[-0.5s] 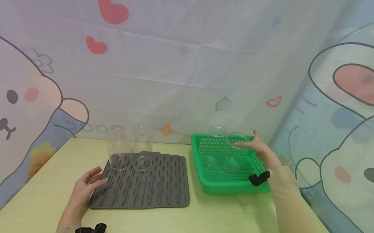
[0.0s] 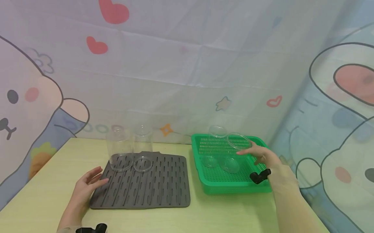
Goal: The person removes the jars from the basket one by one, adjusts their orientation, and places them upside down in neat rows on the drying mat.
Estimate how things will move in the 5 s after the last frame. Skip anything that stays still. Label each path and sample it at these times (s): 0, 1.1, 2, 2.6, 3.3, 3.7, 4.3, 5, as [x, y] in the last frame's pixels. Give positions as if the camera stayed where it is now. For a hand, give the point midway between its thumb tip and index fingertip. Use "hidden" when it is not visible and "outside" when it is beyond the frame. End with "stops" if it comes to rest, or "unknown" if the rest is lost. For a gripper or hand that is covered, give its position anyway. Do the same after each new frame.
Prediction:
wide clear plastic jar: [234, 152] [233, 151] [238, 147] [245, 133] [222, 126] [199, 137] [182, 151] [176, 159]
left hand: [108, 168] [108, 168] [108, 168] [104, 157] [129, 146] [143, 149] [149, 153] [155, 157]
right hand: [239, 145] [233, 143] [239, 137] [245, 124] [217, 121] [190, 134] [167, 151] [163, 161]

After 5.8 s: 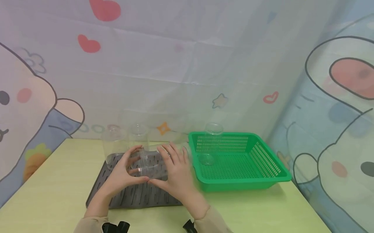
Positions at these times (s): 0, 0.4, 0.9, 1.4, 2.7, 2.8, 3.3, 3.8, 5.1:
wide clear plastic jar: [165, 162] [161, 155] [160, 152] [163, 153] [170, 143] [171, 143] [167, 148] [167, 151] [166, 151]
left hand: [147, 157] [142, 154] [140, 152] [143, 153] [122, 152] [118, 151] [107, 156] [105, 160] [104, 162]
right hand: [155, 161] [176, 143] [183, 143] [177, 145] [181, 137] [179, 137] [172, 138] [170, 140] [170, 141]

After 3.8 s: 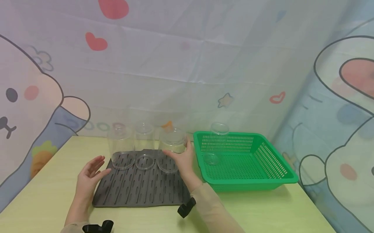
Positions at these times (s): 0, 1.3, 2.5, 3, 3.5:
right hand: [175, 139] [175, 141] [187, 132] [217, 124] [223, 130]

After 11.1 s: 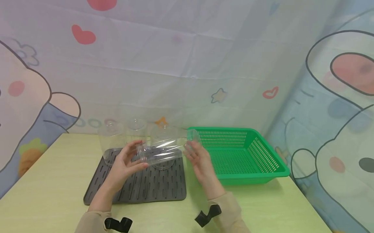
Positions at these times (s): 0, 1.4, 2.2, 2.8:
tall narrow clear plastic jar: [169, 146] [141, 154] [111, 165] [104, 168]
left hand: [147, 150] [107, 145] [92, 155] [92, 157]
right hand: [190, 139] [157, 135] [118, 145] [110, 147]

